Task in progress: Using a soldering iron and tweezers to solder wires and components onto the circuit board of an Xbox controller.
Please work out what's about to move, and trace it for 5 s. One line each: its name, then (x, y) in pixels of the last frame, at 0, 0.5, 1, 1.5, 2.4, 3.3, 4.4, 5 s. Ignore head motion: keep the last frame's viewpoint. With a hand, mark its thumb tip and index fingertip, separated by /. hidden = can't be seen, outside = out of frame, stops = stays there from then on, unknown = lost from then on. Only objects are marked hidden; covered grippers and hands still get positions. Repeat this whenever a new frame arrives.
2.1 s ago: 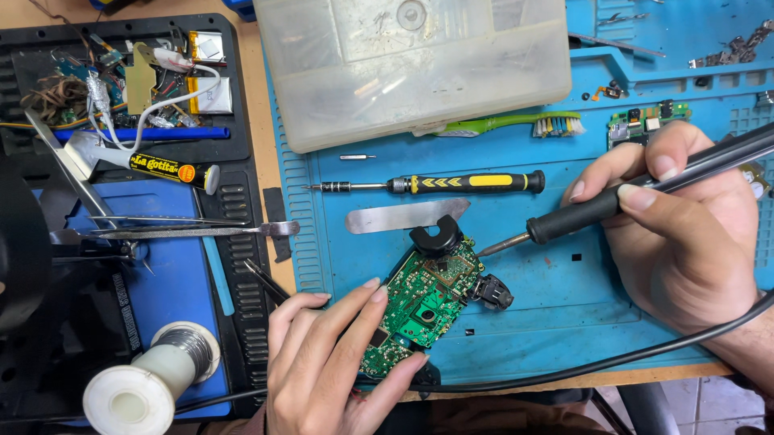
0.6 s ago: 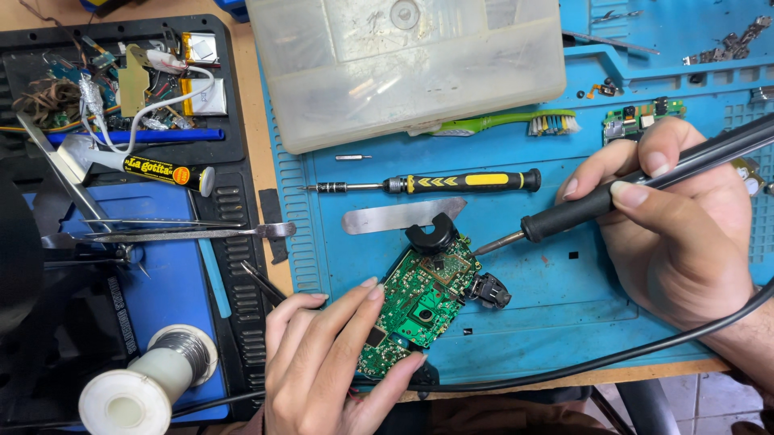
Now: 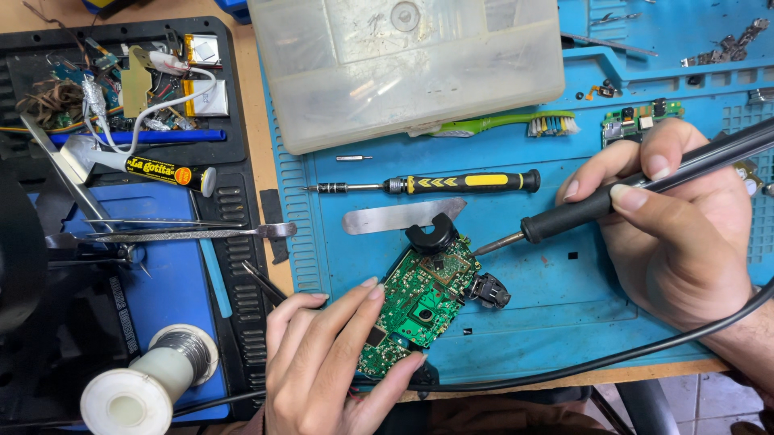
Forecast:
right hand: (623, 195)/(656, 175) (626, 194)/(660, 176) (625, 195)/(659, 177) (629, 197)/(664, 179) (637, 196)/(672, 177) (640, 199)/(679, 180) (622, 197)/(662, 179) (624, 199)/(661, 180)

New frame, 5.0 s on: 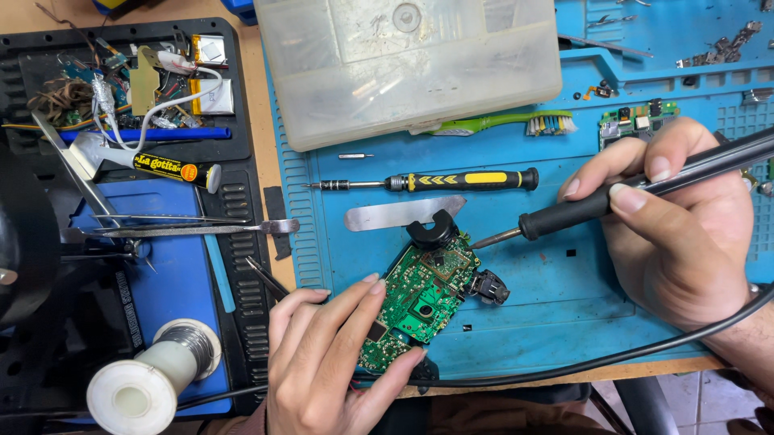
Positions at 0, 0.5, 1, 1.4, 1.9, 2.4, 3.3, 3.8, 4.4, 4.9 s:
black soldering iron: (623, 196) (626, 196) (634, 195) (637, 193) (657, 183) outside outside outside outside outside
left hand: (424, 346)/(381, 290) (423, 345)/(380, 290) (423, 345)/(379, 291) (422, 345)/(378, 291) (423, 347)/(380, 293) (419, 353)/(378, 301) outside (10, 386)/outside outside outside
right hand: (621, 196)/(657, 178) (626, 196)/(663, 178) (638, 195)/(677, 174) (640, 193)/(679, 172) (658, 149)/(706, 137) outside/(749, 167) outside outside outside outside

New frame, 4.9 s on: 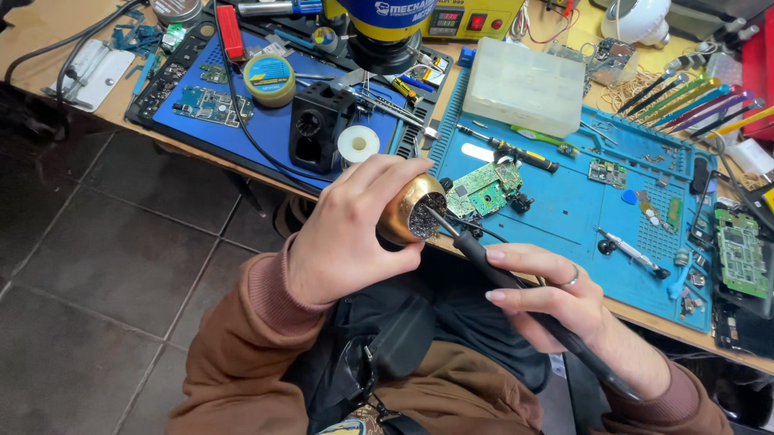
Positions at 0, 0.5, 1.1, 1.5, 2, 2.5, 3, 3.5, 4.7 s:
black soldering iron: (532, 308) (586, 266) (604, 237) (606, 240) (630, 253) (651, 260) (648, 274) (666, 194) hidden
round brass tip cleaner with metal wool: (414, 209) (344, 160) (260, 104) (268, 110) stops
left hand: (417, 248)/(433, 163) (362, 194)/(348, 113) (281, 130)/(248, 81) (285, 141)/(259, 86) (275, 148)/(256, 88) (270, 110)/(265, 91) (421, 185)/(418, 172) (429, 214)/(420, 209) (375, 138)/(372, 146)
right hand: (510, 303)/(494, 298) (563, 267)/(579, 262) (610, 237)/(591, 227) (605, 241)/(598, 233) (637, 254)/(622, 248) (640, 267)/(674, 256) (659, 286)/(679, 271) (680, 205)/(656, 183) unknown

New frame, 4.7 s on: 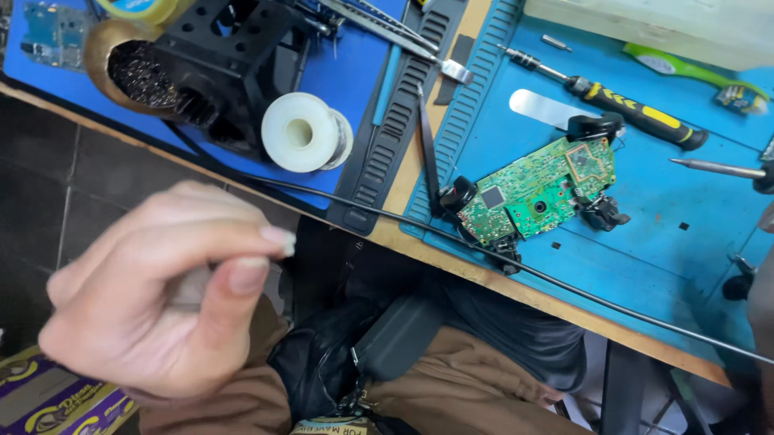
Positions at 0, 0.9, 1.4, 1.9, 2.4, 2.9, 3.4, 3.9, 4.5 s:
left hand: (254, 253)/(275, 229) (332, 162)/(305, 87) (426, 140)/(424, 184) (437, 146)/(431, 164) (451, 119)/(458, 141) (571, 166)/(584, 190) (625, 123)/(652, 149) (624, 130)/(633, 137) (623, 131)/(630, 140)

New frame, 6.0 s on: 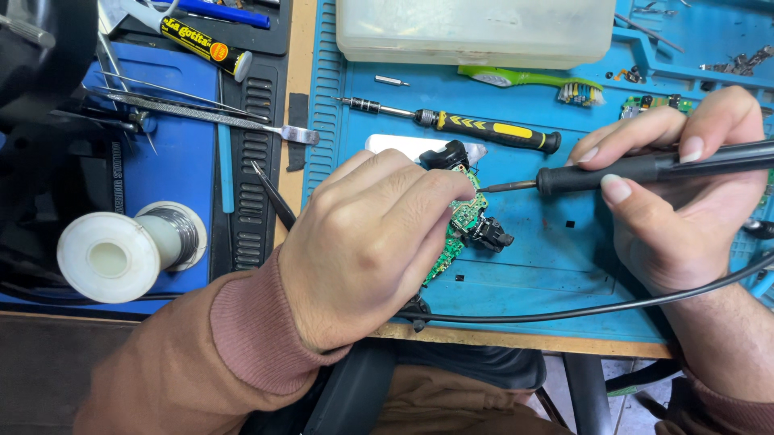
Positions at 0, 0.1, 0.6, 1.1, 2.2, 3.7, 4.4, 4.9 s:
right hand: (612, 177)/(692, 151) (612, 177)/(692, 151) (610, 178)/(688, 149) (611, 176)/(690, 148) (605, 171)/(678, 141) stops

